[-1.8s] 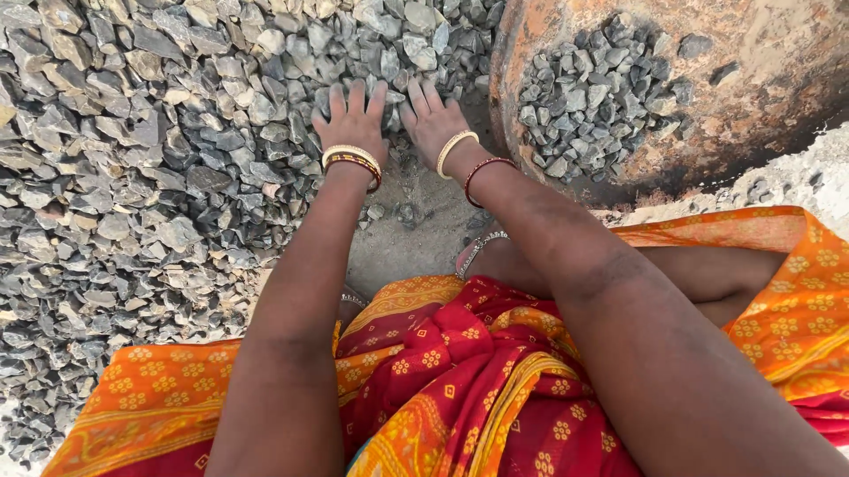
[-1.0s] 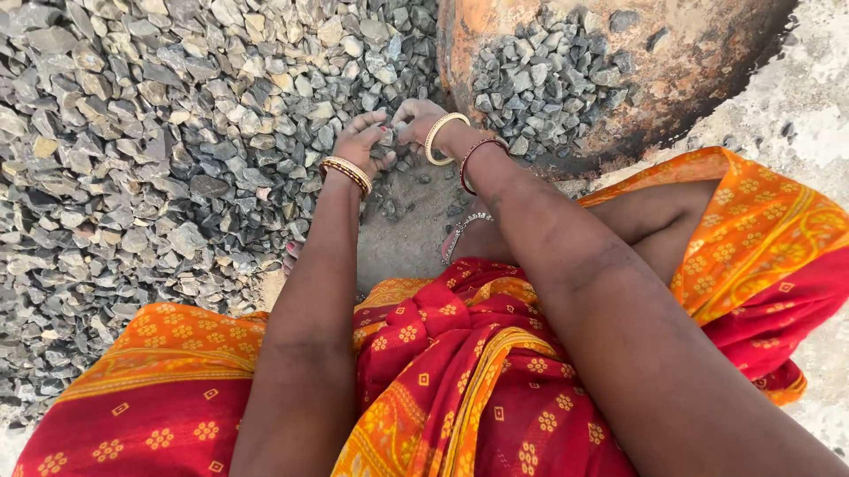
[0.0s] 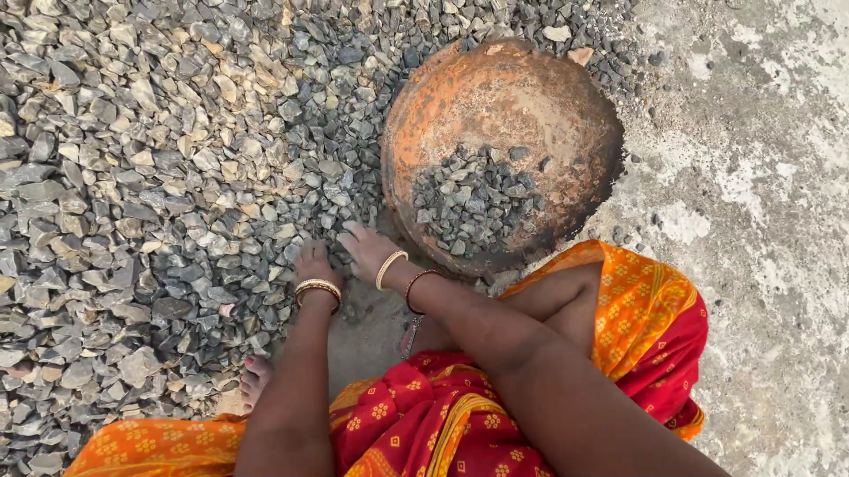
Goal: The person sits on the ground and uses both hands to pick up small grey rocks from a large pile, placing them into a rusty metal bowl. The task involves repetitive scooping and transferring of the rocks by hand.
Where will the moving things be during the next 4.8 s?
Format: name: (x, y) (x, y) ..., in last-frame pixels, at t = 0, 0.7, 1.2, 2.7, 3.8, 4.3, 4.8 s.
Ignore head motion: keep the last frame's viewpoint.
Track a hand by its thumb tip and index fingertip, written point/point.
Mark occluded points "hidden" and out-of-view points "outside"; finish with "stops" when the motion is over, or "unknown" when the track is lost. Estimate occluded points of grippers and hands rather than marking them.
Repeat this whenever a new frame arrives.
handful of grey rocks: hidden hidden hidden hidden (344, 258) (364, 204) (444, 168)
left hand: (341, 265)/(319, 238) (346, 262)/(345, 249) (352, 265)/(354, 251) (327, 268)/(309, 239) (340, 268)/(335, 249) (355, 190)/(359, 195) (409, 211)/(398, 191)
right hand: (353, 264)/(342, 237) (365, 260)/(360, 248) (376, 266)/(366, 247) (339, 244)/(332, 225) (354, 268)/(352, 252) (366, 181)/(363, 196) (457, 146)/(452, 149)

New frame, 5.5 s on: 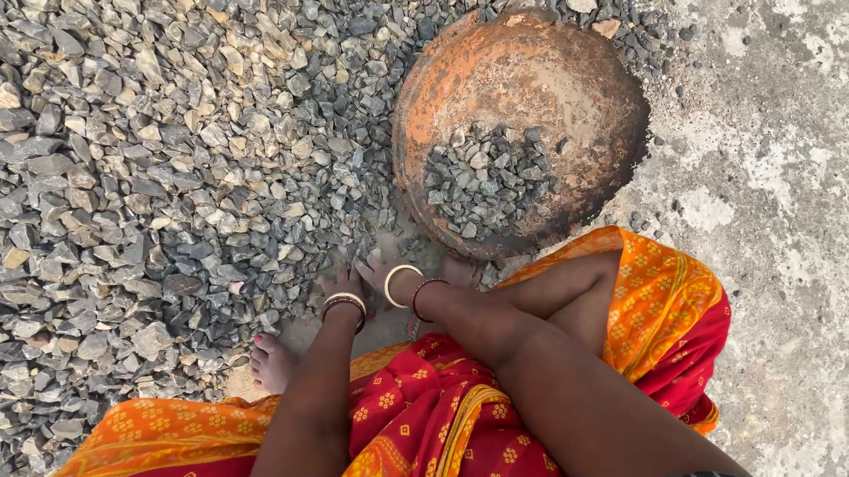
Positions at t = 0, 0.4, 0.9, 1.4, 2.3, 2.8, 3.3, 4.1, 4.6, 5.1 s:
handful of grey rocks: hidden (367, 260) (366, 271) (412, 190) hidden hidden hidden hidden hidden hidden
handful of grey rocks: hidden hidden hidden hidden hidden hidden (363, 234) (452, 156) hidden hidden
left hand: (368, 310)/(355, 264) (365, 287)/(350, 243) (368, 268)/(363, 258) (410, 189)/(405, 174) (348, 214)/(311, 188) (345, 238)/(338, 213) (364, 247)/(356, 226) (432, 201)/(430, 181) (344, 253)/(329, 241) (332, 286)/(336, 249)
right hand: (385, 287)/(361, 260) (394, 282)/(382, 251) (359, 291)/(354, 294) (420, 166)/(406, 171) (381, 175)/(381, 142) (396, 239)/(388, 202) (373, 246)/(369, 225) (469, 136)/(453, 136) (415, 142)/(429, 117) (404, 254)/(397, 239)

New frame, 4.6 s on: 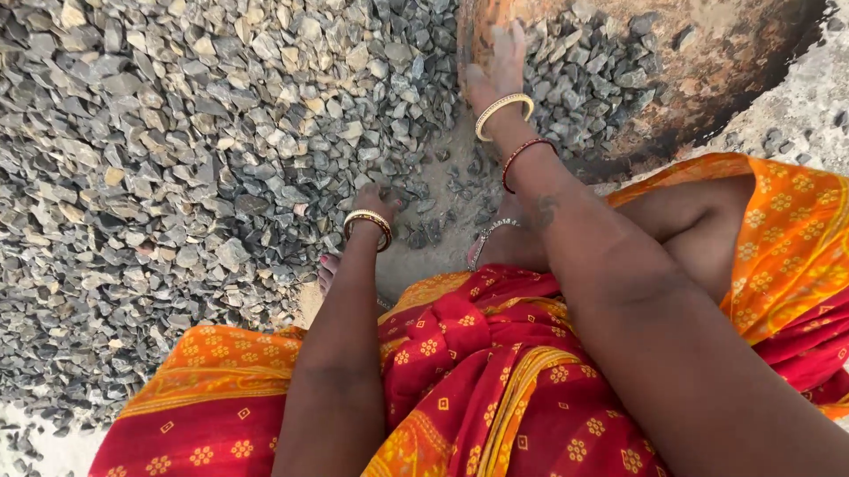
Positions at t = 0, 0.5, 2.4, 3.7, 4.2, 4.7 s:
handful of grey rocks: hidden hidden hidden (446, 171) (518, 87) hidden
left hand: (398, 204)/(382, 190) (386, 242)/(389, 202) (415, 181)/(396, 165) (436, 163)/(443, 165) (515, 110)/(511, 84) (404, 181)/(382, 168)
right hand: (475, 67)/(493, 30) (464, 204)/(457, 186) (489, 52)/(497, 31) (438, 174)/(443, 175) (527, 64)/(513, 71) (463, 64)/(460, 58)

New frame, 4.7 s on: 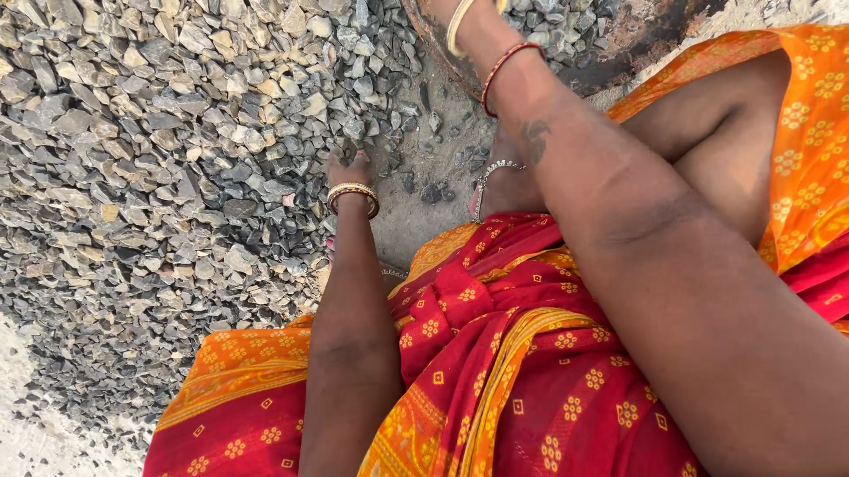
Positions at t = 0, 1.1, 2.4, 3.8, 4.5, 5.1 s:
left hand: (365, 155)/(342, 147) (392, 146)/(355, 121) (475, 68)/(476, 47) (361, 188)/(313, 153) (380, 179)/(345, 144) (382, 167)/(346, 127)
right hand: (359, 21)/(358, 13) (399, 148)/(392, 111) (738, 437)/(765, 390) (399, 138)/(379, 91) (393, 152)/(375, 109) (392, 159)/(388, 131)

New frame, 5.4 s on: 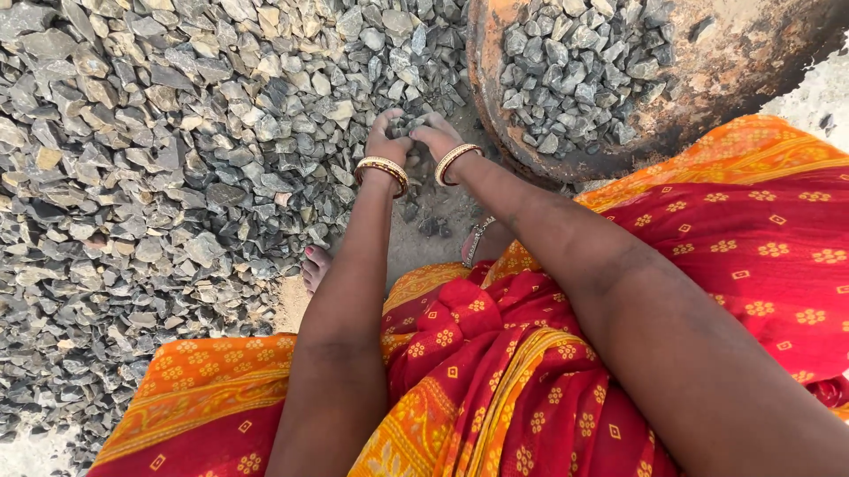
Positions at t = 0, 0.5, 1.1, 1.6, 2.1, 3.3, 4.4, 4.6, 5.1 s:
handful of grey rocks: (405, 126) (558, 14) hidden hidden hidden hidden hidden hidden hidden
handful of grey rocks: hidden hidden hidden hidden (408, 143) (562, 25) hidden hidden hidden
handful of grey rocks: hidden hidden hidden hidden hidden hidden (424, 171) (417, 146) hidden
left hand: (414, 142)/(403, 114) (543, 84)/(550, 43) (384, 149)/(359, 120) (410, 159)/(378, 118) (407, 173)/(380, 127) (542, 85)/(537, 37) (422, 181)/(418, 162) (430, 162)/(422, 143) (547, 52)/(542, 2)
right hand: (415, 134)/(415, 128) (585, 7)/(563, 7) (414, 133)/(405, 100) (416, 158)/(416, 108) (427, 150)/(426, 111) (599, 3)/(581, 10) (427, 187)/(429, 169) (429, 160)/(424, 154) (513, 8)/(498, 14)

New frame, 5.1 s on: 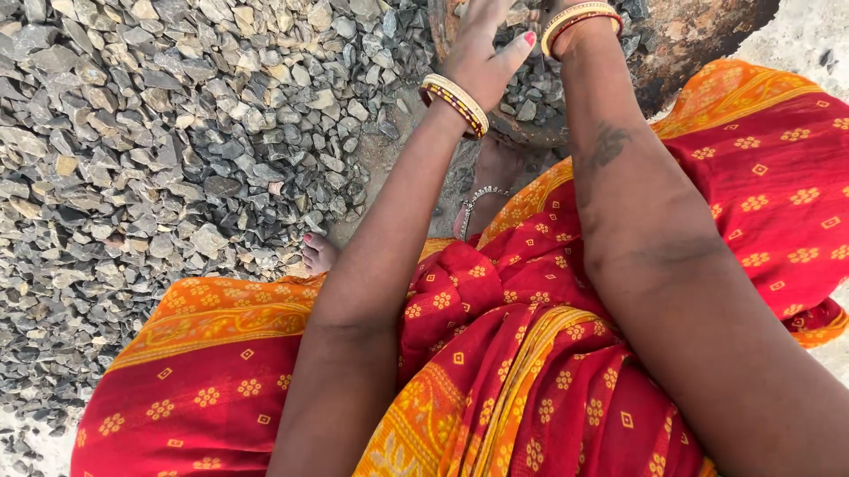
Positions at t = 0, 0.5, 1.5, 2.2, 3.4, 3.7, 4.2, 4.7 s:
handful of grey rocks: hidden hidden hidden hidden hidden hidden (413, 144) (427, 157)
left hand: (518, 41)/outside (336, 169)/(289, 148) (362, 129)/(329, 128) (187, 200)/(166, 227) (371, 145)/(334, 138) (379, 133)/(346, 107) (400, 177)/(396, 150) (424, 175)/(413, 148)
right hand: outside/(468, 4) (408, 135)/(409, 115) (412, 141)/(416, 127) (425, 133)/(428, 119) (436, 137)/(439, 125) (438, 144)/(439, 120) (445, 173)/(431, 113) (445, 177)/(444, 149)

